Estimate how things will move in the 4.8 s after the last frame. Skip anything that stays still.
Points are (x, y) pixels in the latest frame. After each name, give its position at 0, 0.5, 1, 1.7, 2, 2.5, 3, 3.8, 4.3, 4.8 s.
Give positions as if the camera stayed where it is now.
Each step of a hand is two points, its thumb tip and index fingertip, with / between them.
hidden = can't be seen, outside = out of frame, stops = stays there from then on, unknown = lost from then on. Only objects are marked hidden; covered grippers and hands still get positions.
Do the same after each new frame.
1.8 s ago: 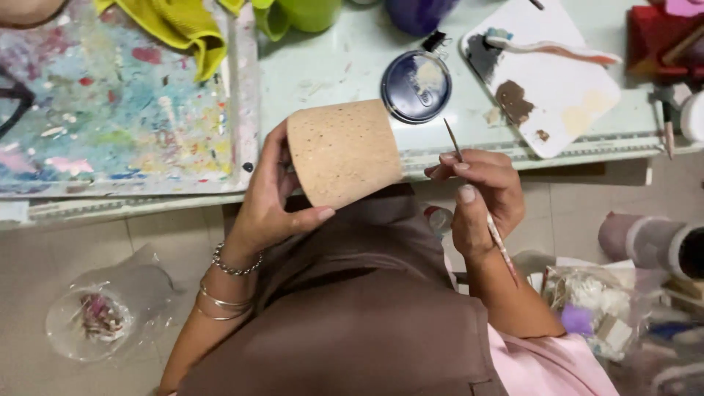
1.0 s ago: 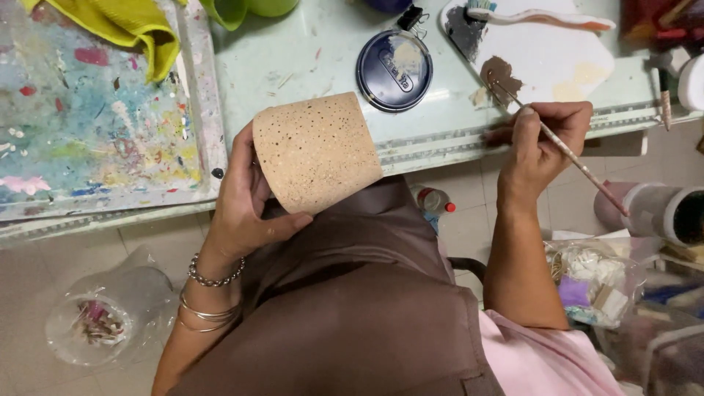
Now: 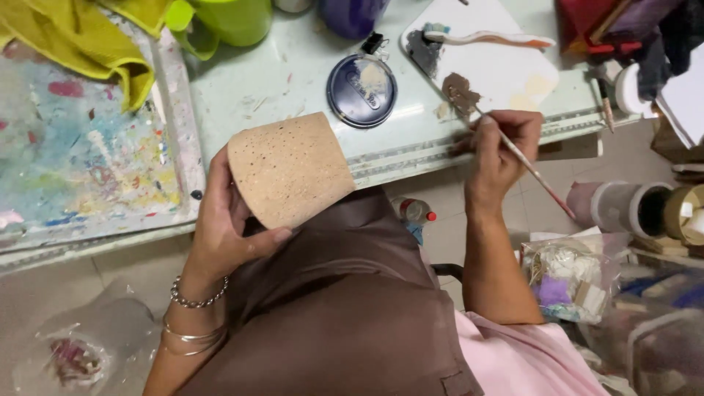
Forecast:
beige speckled pot: (290, 168) (308, 169) (302, 180) (298, 183) stops
thin paintbrush with white and pink handle: (519, 155) (473, 247) (426, 269) (413, 267) (412, 269) (419, 266) (416, 270) (411, 272) (385, 286) (384, 281)
left hand: (283, 232)/(245, 140) (287, 236)/(254, 135) (286, 252)/(249, 145) (285, 253)/(243, 146) (287, 252)/(243, 146) (286, 254)/(244, 146) (286, 253)/(245, 146) (287, 253)/(245, 146) (292, 250)/(241, 147) (293, 252)/(240, 148)
right hand: (492, 120)/(495, 121) (433, 210)/(453, 205) (366, 226)/(385, 230) (352, 223)/(381, 226) (348, 222)/(378, 227) (352, 223)/(382, 223) (354, 223)/(383, 224) (351, 227)/(379, 228) (330, 247)/(356, 246) (329, 242)/(354, 243)

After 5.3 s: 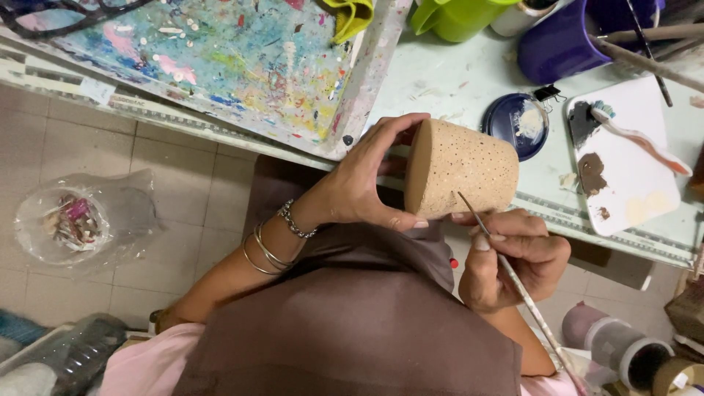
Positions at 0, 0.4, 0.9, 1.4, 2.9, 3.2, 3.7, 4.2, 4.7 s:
thin paintbrush with white and pink handle: (525, 294) (511, 293) (506, 292) (507, 291) (508, 291) (508, 291) (507, 292) (507, 293) (518, 293)
right hand: (483, 236)/(505, 248) (470, 239)/(490, 248) (464, 237)/(485, 248) (473, 241)/(493, 246) (470, 234)/(485, 243) (466, 234)/(483, 241) (468, 235)/(483, 244) (468, 236)/(485, 246) (481, 236)/(498, 245)

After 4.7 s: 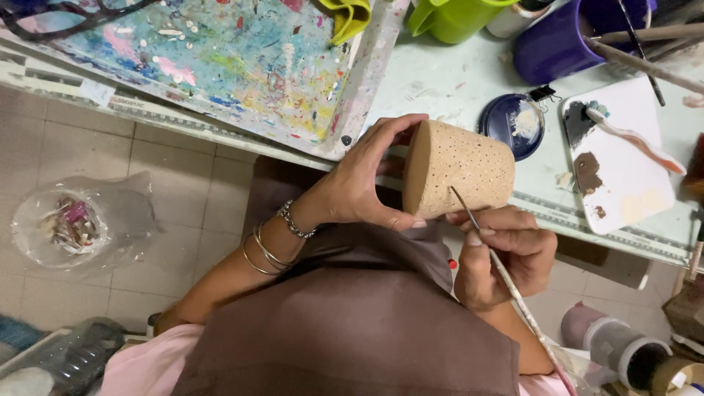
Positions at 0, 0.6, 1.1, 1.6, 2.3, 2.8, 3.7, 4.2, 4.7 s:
right hand: (477, 234)/(494, 242) (476, 231)/(492, 241) (479, 235)/(496, 245) (475, 236)/(491, 243) (477, 232)/(491, 240) (469, 236)/(486, 245) (455, 238)/(475, 244) (452, 238)/(469, 243) (452, 237)/(468, 242)

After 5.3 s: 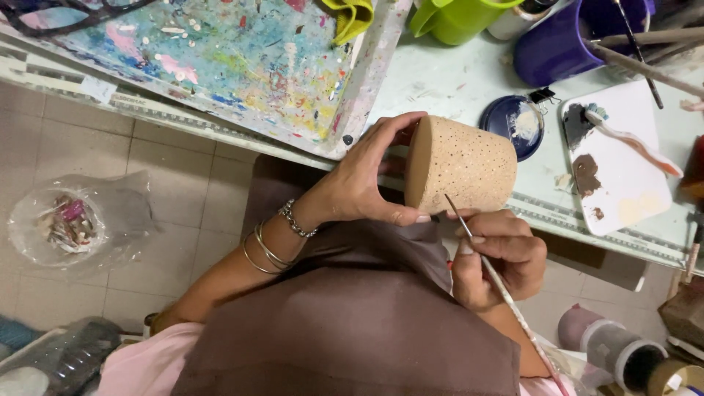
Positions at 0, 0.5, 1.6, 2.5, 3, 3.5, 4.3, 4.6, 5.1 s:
thin paintbrush with white and pink handle: (506, 294) (511, 295) (510, 295) (518, 289) (518, 289) (527, 296) stops
right hand: (456, 238)/(475, 245) (464, 238)/(482, 246) (460, 238)/(478, 245) (477, 230)/(493, 237) (475, 231)/(492, 239) (489, 240)/(506, 247) (489, 231)/(506, 243) stops

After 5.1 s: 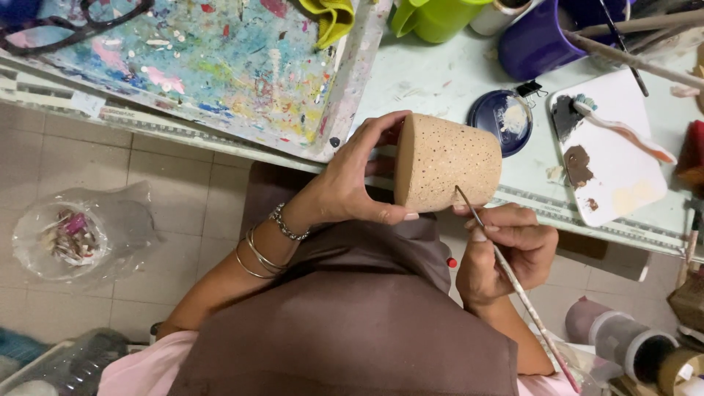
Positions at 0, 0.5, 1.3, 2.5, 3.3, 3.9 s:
right hand: (476, 226)/(491, 237) (485, 234)/(503, 242) (488, 224)/(504, 236) (484, 222)/(498, 230) stops

